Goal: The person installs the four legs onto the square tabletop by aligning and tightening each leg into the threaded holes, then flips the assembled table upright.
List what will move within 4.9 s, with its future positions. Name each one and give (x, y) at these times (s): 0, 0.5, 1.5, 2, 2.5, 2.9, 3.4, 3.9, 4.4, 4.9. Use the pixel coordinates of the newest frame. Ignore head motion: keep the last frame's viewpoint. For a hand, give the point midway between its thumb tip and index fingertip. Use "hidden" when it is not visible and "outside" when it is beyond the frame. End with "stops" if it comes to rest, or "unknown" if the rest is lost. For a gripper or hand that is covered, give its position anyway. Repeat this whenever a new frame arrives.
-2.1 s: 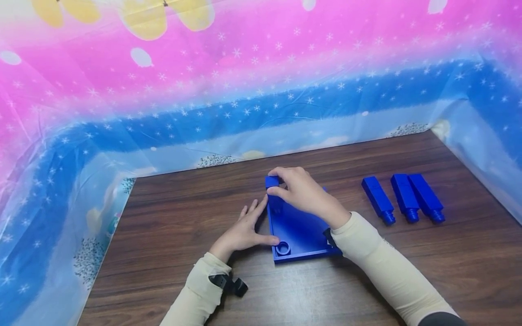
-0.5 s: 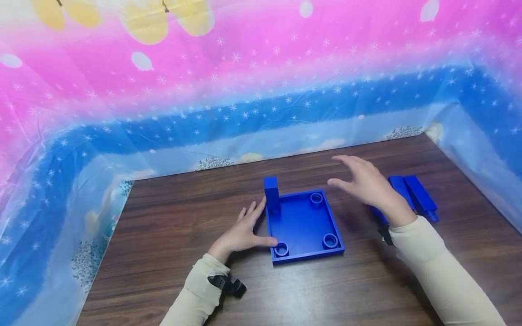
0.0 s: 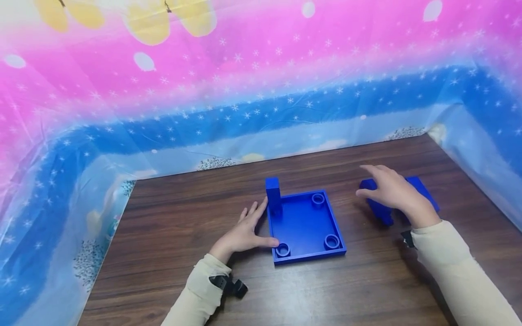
blue square table leg: (377, 201) (377, 201) (373, 204) (362, 202) (350, 194) (341, 197) (328, 210) (309, 209) (293, 217) (287, 220)
right hand: (349, 179) (350, 186) (351, 192) (341, 189) (333, 182) (323, 185) (305, 194) (292, 189) (279, 197) (275, 203)

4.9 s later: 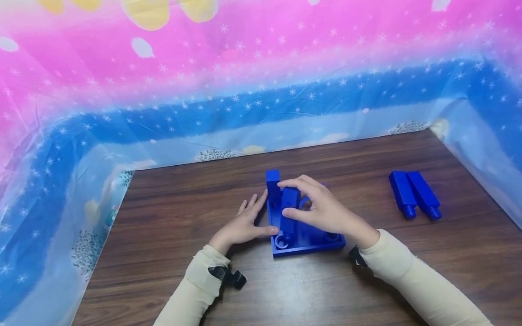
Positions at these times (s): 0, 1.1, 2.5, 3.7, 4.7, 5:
blue square table leg: (289, 214) (280, 228) (284, 227) stops
right hand: (275, 197) (264, 220) (275, 209) stops

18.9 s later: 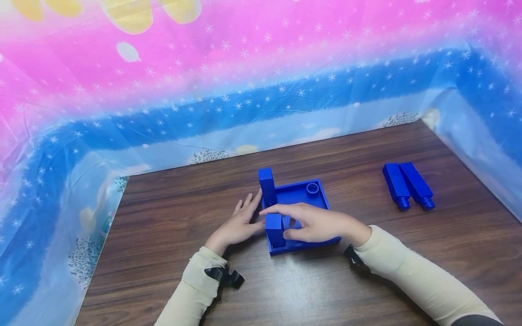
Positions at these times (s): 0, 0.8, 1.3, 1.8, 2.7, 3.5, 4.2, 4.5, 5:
right hand: (267, 221) (266, 221) (266, 222) (266, 223) (265, 222) (265, 223) (263, 224) (261, 228) (272, 236)

